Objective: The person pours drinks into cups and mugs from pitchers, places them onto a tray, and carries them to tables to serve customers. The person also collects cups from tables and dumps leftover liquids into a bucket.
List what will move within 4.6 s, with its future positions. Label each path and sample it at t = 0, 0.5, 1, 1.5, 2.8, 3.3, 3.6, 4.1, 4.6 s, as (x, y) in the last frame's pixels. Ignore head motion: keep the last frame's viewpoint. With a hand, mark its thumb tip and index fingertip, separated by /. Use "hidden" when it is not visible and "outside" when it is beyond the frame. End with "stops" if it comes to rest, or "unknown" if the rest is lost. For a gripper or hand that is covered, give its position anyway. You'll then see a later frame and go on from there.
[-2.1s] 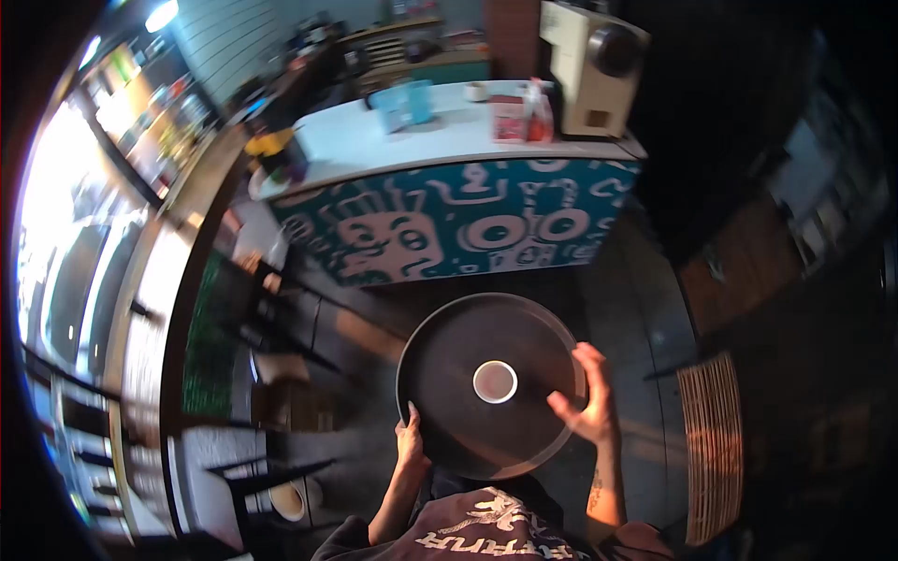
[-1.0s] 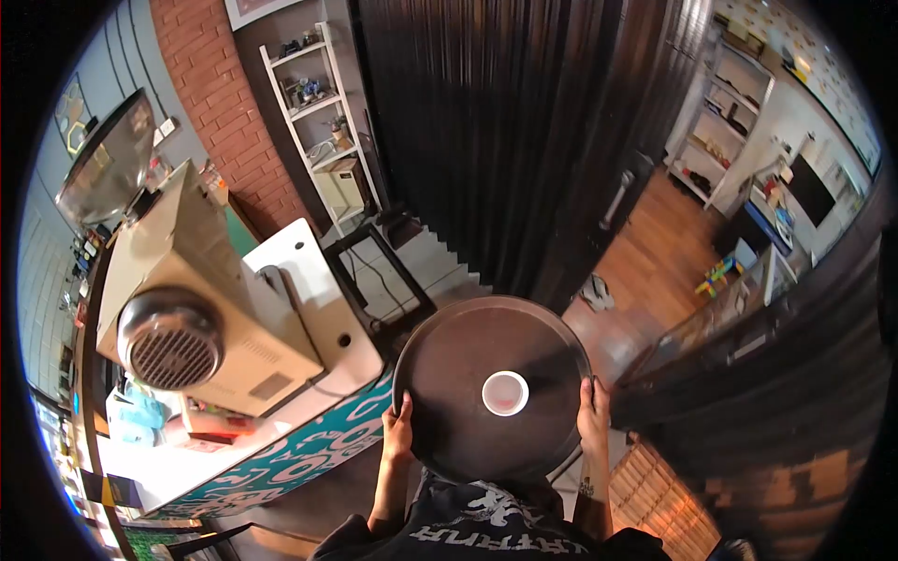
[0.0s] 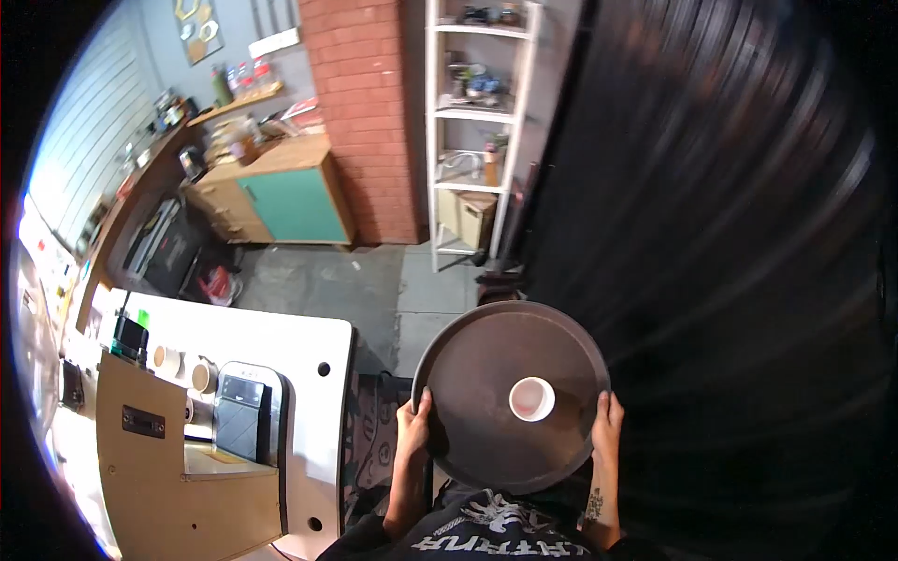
round dark serving tray: (511, 397) (419, 235) (328, 195) (289, 171) (280, 149) stops
teal cup with white inside: (532, 398) (438, 233) (340, 189) (296, 170) (288, 146) (288, 141) (289, 145) (219, 196) (219, 271)
left hand: (427, 390)/(431, 410) (360, 262)/(374, 270) (285, 225)/(297, 229) (254, 194)/(265, 199) (259, 169)/(269, 176) (269, 171)/(272, 189) (265, 181)/(271, 192) (232, 205)/(222, 217) (240, 269)/(220, 287)
right hand: (607, 392)/(596, 396) (485, 206)/(486, 213) (372, 162)/(376, 170) (327, 150)/(333, 153) (287, 150)/(294, 140) (283, 147)/(287, 140) (283, 151)/(288, 146) (222, 201)/(214, 199) (229, 268)/(214, 279)

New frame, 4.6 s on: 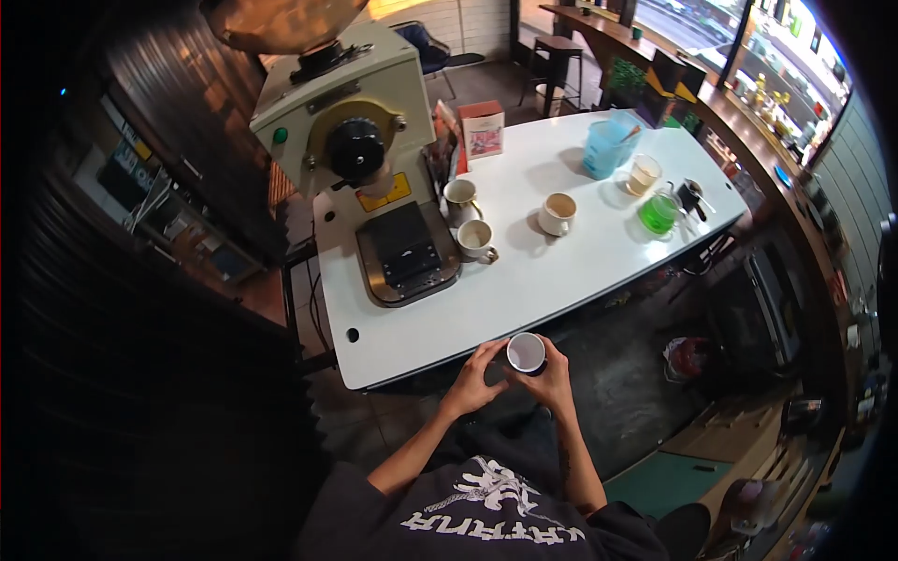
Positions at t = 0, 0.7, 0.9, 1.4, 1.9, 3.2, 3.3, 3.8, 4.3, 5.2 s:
teal cup with white inside: (526, 353) (551, 259) (550, 249) (549, 243) (554, 238) (559, 234) (559, 233) (512, 222) (460, 202) (462, 202)
beige mug with brown handle: (476, 240) (476, 240) (476, 240) hidden hidden (513, 170) (514, 169) (505, 174) stops
beige mug with brown handle: (460, 198) (460, 198) (460, 198) (460, 196) (473, 192) (532, 158) stops
left hand: (509, 380)/(509, 338) (487, 246)/(462, 231) (496, 220)/(441, 202) (488, 200)/(449, 196) (495, 202)/(467, 189) (537, 172)/(527, 144) (540, 173)/(528, 140) (470, 211)/(439, 196) (455, 251)/(443, 245) (560, 225)/(544, 192)
right hand: (508, 367)/(527, 339) (545, 274)/(547, 250) (546, 263)/(548, 236) (546, 257)/(544, 229) (552, 254)/(553, 225) (557, 249)/(563, 222) (556, 249)/(562, 222) (507, 236)/(514, 210) (456, 217)/(467, 192) (559, 221)/(576, 193)

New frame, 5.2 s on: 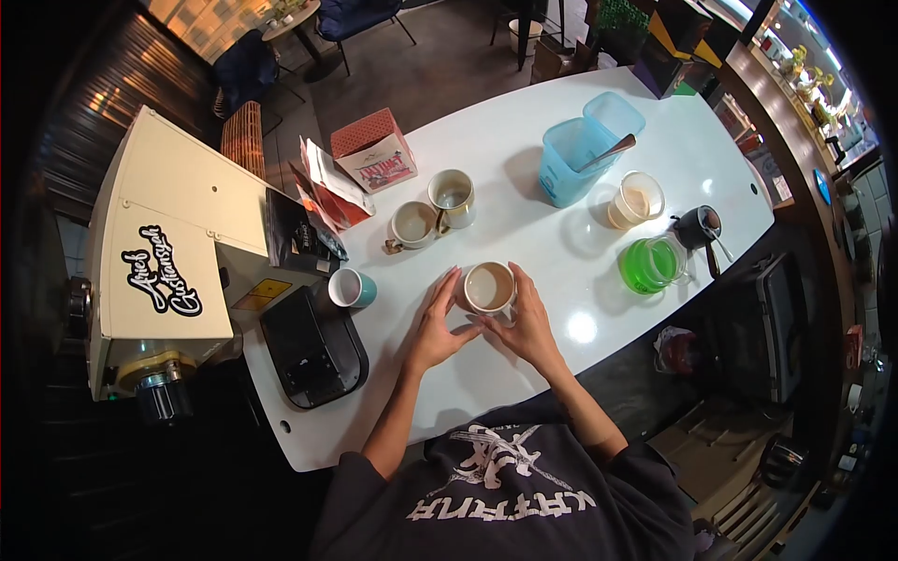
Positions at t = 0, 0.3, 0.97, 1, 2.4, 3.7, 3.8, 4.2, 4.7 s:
white ceramic mug: (485, 289) (490, 287) (503, 302) (501, 305) (707, 497) (756, 507) (757, 505) (759, 495) (758, 487)
translucent plastic pitcher of tea: hidden hidden hidden hidden outside (744, 543) (742, 538) (758, 529) (762, 523)
left hand: (482, 326)/(459, 270) (490, 320)/(472, 262) (525, 328)/(507, 272) (524, 330)/(509, 276) (693, 528)/(722, 498) (756, 509)/(765, 515) (757, 506)/(766, 512) (757, 500)/(768, 503) (755, 493)/(766, 494)
right hand: (480, 320)/(514, 264) (486, 316)/(515, 264) (544, 320)/(545, 302) (548, 319)/(547, 304) outside outside (718, 560)/(707, 560) (740, 547)/(728, 548) (745, 538)/(735, 543)

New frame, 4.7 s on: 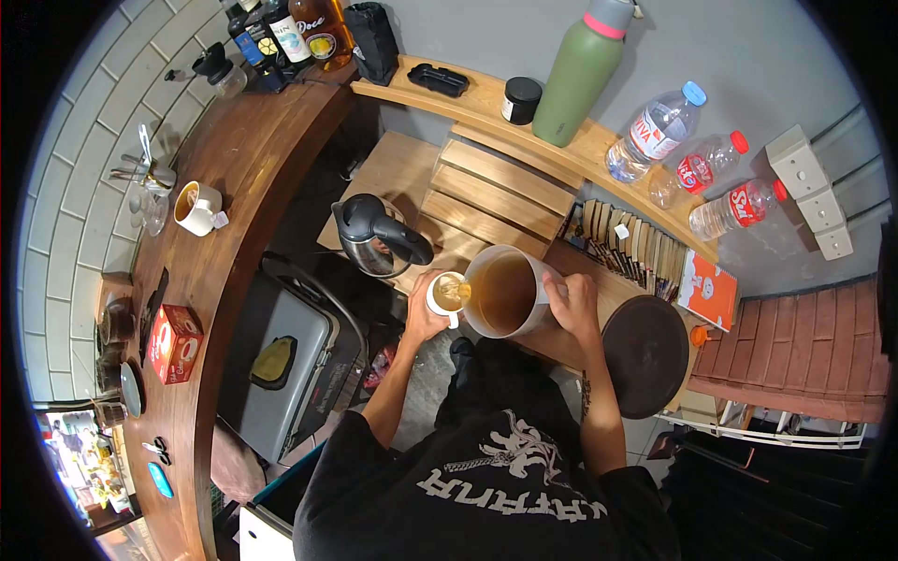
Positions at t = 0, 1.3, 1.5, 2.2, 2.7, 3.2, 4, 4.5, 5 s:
white ceramic mug: (448, 295) (460, 286) (463, 285) (485, 273) (519, 275) (600, 314) (679, 385) (660, 361) (653, 358)
translucent plastic pitcher of tea: (504, 292) (523, 287) (527, 287) (578, 293) (592, 300) (599, 299) stops
left hand: (461, 311)/(447, 273) (480, 306)/(457, 265) (484, 305)/(461, 265) (505, 299)/(487, 247) (536, 308)/(525, 245) (608, 353)/(616, 285) (646, 386)/(659, 345) (615, 347)/(621, 328) (623, 334)/(634, 319)
right hand: (543, 279)/(558, 292) (569, 278)/(580, 295) (575, 282)/(583, 290) (629, 289)/(620, 301) (637, 297)/(633, 297) (609, 360)/(642, 300) (664, 398)/(691, 378) (646, 370)/(674, 358) (658, 404)/(658, 407)

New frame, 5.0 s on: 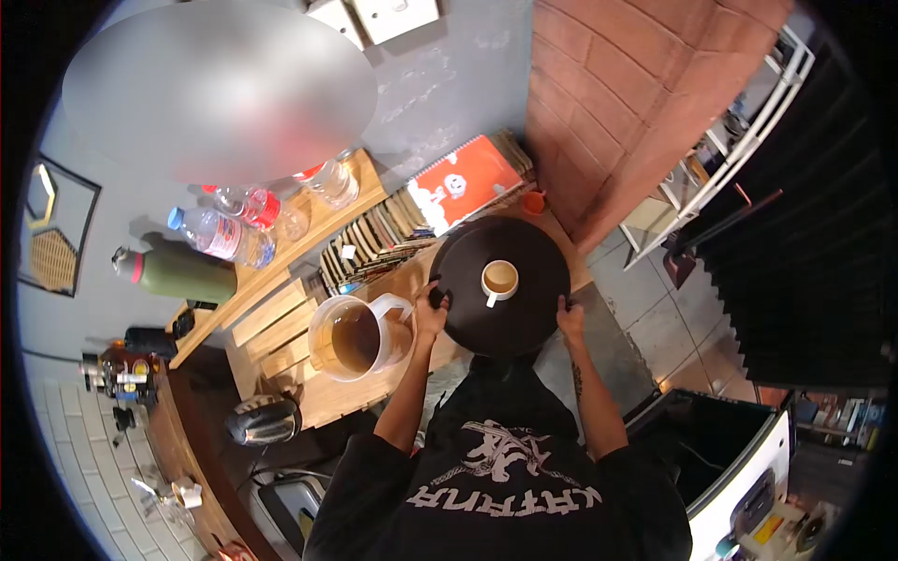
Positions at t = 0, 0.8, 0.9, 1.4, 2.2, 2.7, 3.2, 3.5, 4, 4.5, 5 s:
round dark serving tray: (501, 286) (585, 337) (612, 342) (729, 358) (813, 347) (829, 382) (829, 428) (825, 458) (802, 511) outside outside
white ceramic mug: (500, 279) (595, 335) (625, 342) (747, 359) (825, 348) (839, 384) (837, 430) (831, 459) (808, 514) outside outside
left hand: (444, 301)/(438, 281) (552, 304)/(552, 282) (594, 301)/(596, 282) (747, 312)/(747, 303) (835, 313)/(836, 309) (849, 358)/(850, 358) (849, 414)/(849, 417) (842, 448)/(842, 451) (818, 509)/(816, 512) unknown
right hand: (560, 298)/(568, 297) (647, 379)/(644, 385) (671, 387)/(661, 393) (759, 416)/(750, 418) (817, 401)/(810, 405) (830, 421)/(825, 419) (824, 459)/(820, 458) (818, 481)/(816, 478) (795, 528)/(797, 521) outside outside

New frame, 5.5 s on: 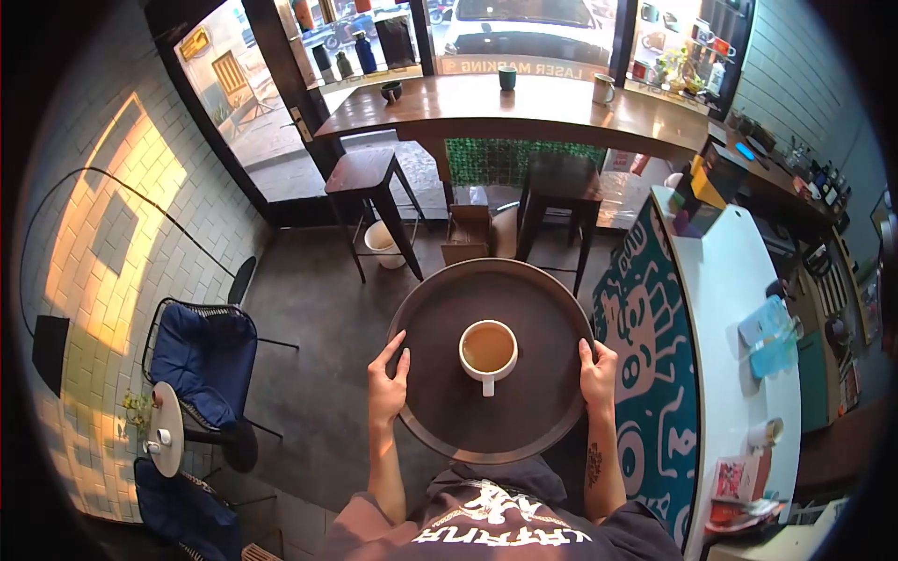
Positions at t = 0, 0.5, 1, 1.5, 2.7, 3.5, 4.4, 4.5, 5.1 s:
round dark serving tray: (491, 360) (485, 189) (472, 121) (462, 112) (473, 110) hidden (471, 118) (472, 119) (484, 123)
white ceramic mug: (488, 351) (484, 186) (472, 118) (463, 111) (471, 105) (471, 99) (507, 79) stops
teal cup with red drink: (507, 79) (507, 79) (507, 79) (507, 79) (560, 91) stops
left hand: (409, 351)/(403, 332) (426, 184)/(419, 175) (428, 118)/(426, 114) (417, 109)/(414, 108) (433, 104)/(424, 103) unknown
right hand: (582, 339)/(582, 360) (557, 178)/(557, 191) (530, 114)/(534, 122) (511, 107)/(523, 112) (553, 94)/(561, 88) (480, 99)/(464, 77) (500, 81)/(513, 74) (498, 83)/(516, 76) (562, 97)/(574, 91)

